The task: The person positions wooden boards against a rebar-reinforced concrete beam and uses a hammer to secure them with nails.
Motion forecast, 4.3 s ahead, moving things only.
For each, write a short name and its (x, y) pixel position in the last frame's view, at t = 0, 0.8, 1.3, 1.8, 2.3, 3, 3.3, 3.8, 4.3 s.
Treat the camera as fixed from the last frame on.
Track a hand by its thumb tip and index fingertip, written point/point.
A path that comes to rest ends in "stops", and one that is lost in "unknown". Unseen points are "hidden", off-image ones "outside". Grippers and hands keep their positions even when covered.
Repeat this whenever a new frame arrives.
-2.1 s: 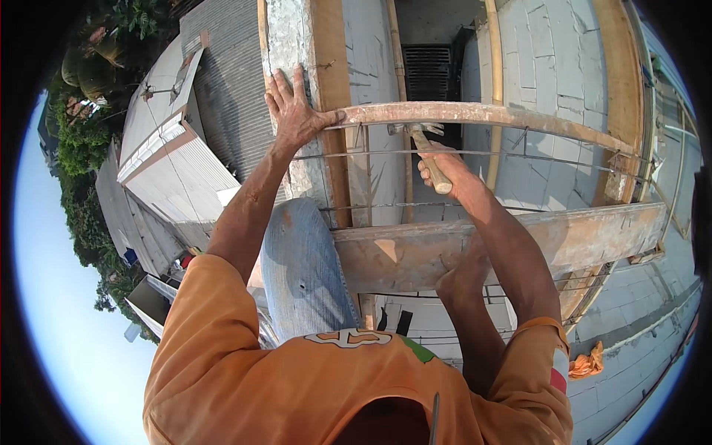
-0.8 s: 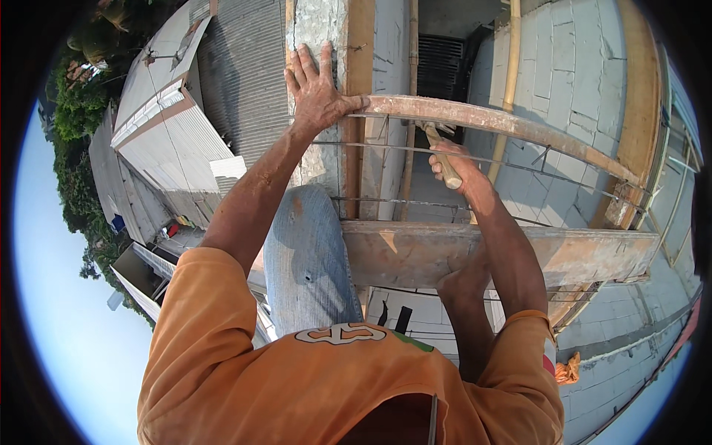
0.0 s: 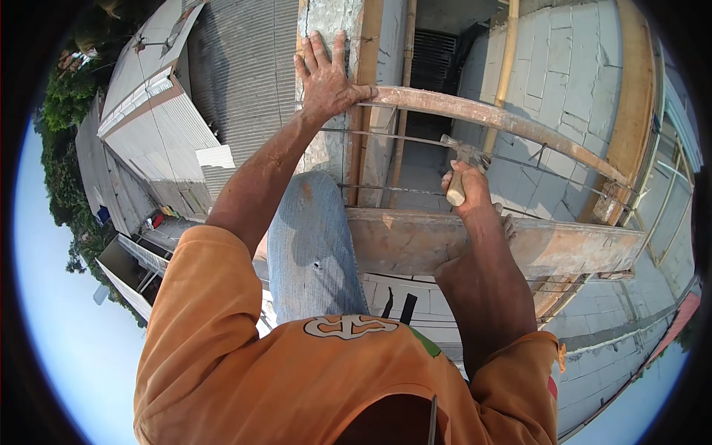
claw hammer with wooden handle: (461, 170) (423, 179) (424, 162) (414, 163) (473, 152) (417, 180) (483, 180) (486, 183) (476, 175)
right hand: (452, 161)/(455, 162) (423, 177)/(426, 175) (417, 166)/(421, 159) (422, 160)/(424, 158) (468, 142)/(469, 142) (414, 178)/(416, 173) (462, 171)/(465, 173) stops

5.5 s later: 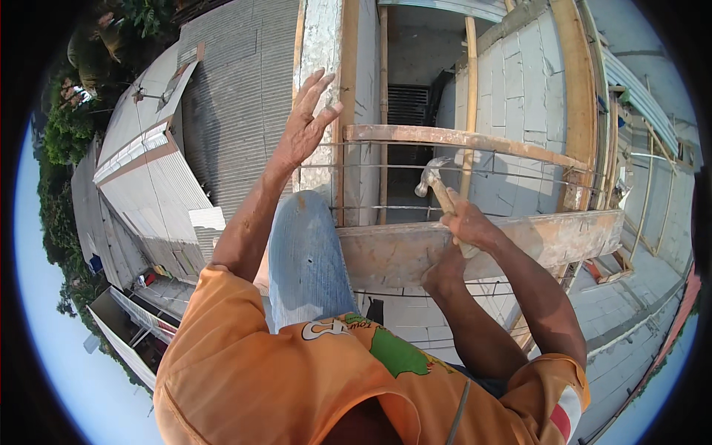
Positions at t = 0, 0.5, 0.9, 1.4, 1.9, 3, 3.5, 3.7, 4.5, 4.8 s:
claw hammer with wooden handle: (445, 201) (435, 202) (426, 203) (429, 204) (426, 208) (429, 213) (432, 215) (429, 226) (417, 87) (413, 78)
steel nail: (459, 411) (391, 215) (342, 99) (358, 101) (355, 104) (354, 105) (352, 104) (351, 103) (359, 105) (360, 105)
left hand: (344, 104)/(330, 75) (427, 425)/(474, 422) (351, 105)/(352, 109) (362, 108)/(359, 112) (358, 110)/(357, 111) (360, 110)/(356, 113) (356, 111)/(352, 115) (355, 110)/(352, 114) (362, 112)/(357, 114) (361, 113)/(358, 115)
right hand: (448, 220)/(452, 195) (433, 214)/(434, 193) (428, 222)/(430, 195) (432, 223)/(435, 194) (434, 233)/(432, 197) (426, 219)/(426, 206) (438, 218)/(425, 212) (437, 240)/(428, 222) (412, 97)/(413, 82) (407, 88)/(409, 78)

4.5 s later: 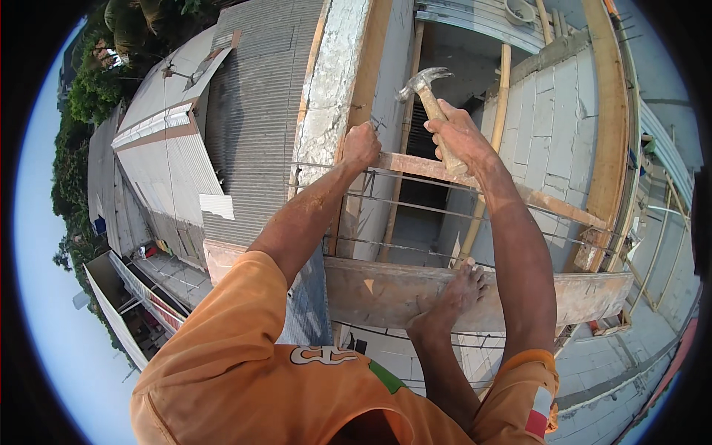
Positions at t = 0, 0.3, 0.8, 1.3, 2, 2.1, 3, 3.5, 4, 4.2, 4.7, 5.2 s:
claw hammer with wooden handle: (437, 117) (434, 106) (450, 88) (441, 92) (442, 114) (452, 121) (441, 83) (453, 82) (461, 84) (458, 76) (430, 119) (419, 137)
left hand: (376, 133)/(371, 135) (375, 134)/(371, 136) (375, 136)/(371, 138) (374, 138)/(371, 139) (375, 135)/(371, 132) (372, 124)/(365, 111) (361, 105)/(325, 72) stops
right hand: (430, 128)/(434, 110) (425, 117)/(430, 105) (434, 102)/(445, 83) (429, 104)/(438, 83) (431, 121)/(435, 109) (441, 125)/(449, 110) (436, 92)/(445, 73) (447, 93)/(456, 77) (454, 100)/(465, 79) (450, 93)/(467, 70) (445, 122)/(457, 99) (431, 146)/(438, 119)

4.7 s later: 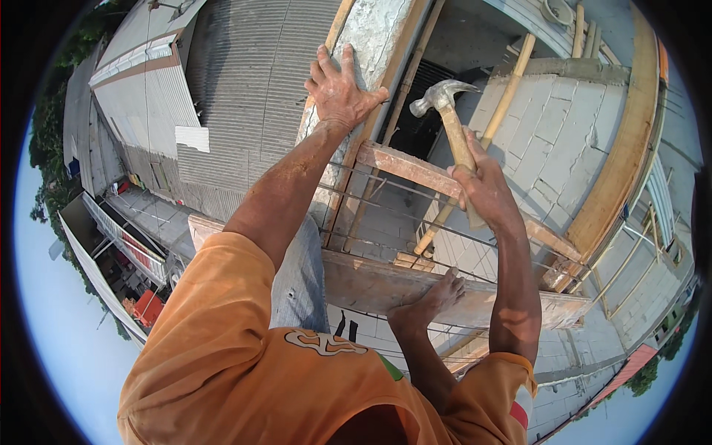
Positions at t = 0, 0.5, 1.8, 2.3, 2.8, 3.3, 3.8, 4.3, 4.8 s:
claw hammer with wooden handle: (458, 144) (442, 158) (574, 117) (582, 127) (579, 130) (584, 131) (584, 143) (571, 132) (570, 134)
right hand: (475, 158)/(491, 127) (453, 176)/(465, 140) (527, 134)/(552, 114) (537, 135)/(562, 114) (525, 139)/(554, 114) (542, 138)/(569, 119) (535, 160)/(566, 142) (530, 153)/(561, 129) (525, 155)/(556, 134)

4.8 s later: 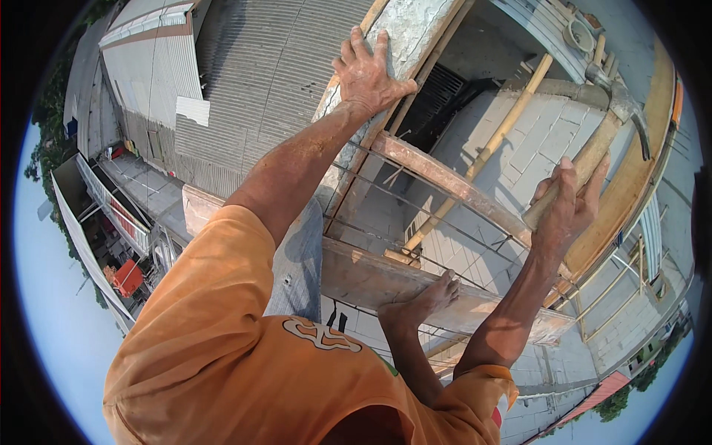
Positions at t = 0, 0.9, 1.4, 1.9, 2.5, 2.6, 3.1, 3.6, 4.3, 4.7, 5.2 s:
claw hammer with wooden handle: (587, 156) (491, 161) (488, 180) (474, 130) (482, 145) (486, 157) (485, 176) (443, 190) (429, 160) (424, 174) (409, 178)
left hand: (408, 86)/(382, 34) (408, 84)/(380, 34) (399, 80)/(373, 30) (405, 87)/(375, 36) (404, 85)/(377, 35) (402, 84)/(376, 33) (396, 77)/(368, 24) (405, 80)/(378, 30) stops
right hand: (543, 168)/(573, 153) (471, 184)/(501, 155) (476, 189)/(489, 169) (470, 137)/(466, 137) (474, 146)/(473, 145) (480, 157)/(478, 151) (471, 190)/(496, 166) (435, 202)/(450, 174) (423, 197)/(446, 167) (413, 203)/(438, 179) (401, 199)/(441, 188)

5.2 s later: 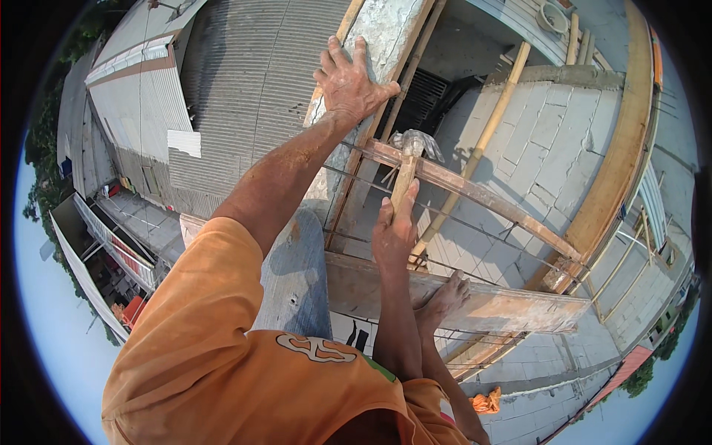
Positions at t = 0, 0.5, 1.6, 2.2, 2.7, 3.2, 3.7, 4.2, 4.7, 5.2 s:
claw hammer with wooden handle: (404, 180) (421, 173) (454, 152) (487, 132) (502, 128) (500, 129) (488, 141) (465, 142) (475, 150) (467, 146)
right hand: (399, 203)/(437, 187) (403, 193)/(433, 177) (463, 149)/(475, 126) (485, 142)/(498, 119) (501, 141)/(510, 119) (496, 142)/(508, 121) (487, 155)/(497, 133) (463, 158)/(478, 135) (473, 164)/(488, 141) (467, 159)/(483, 137)

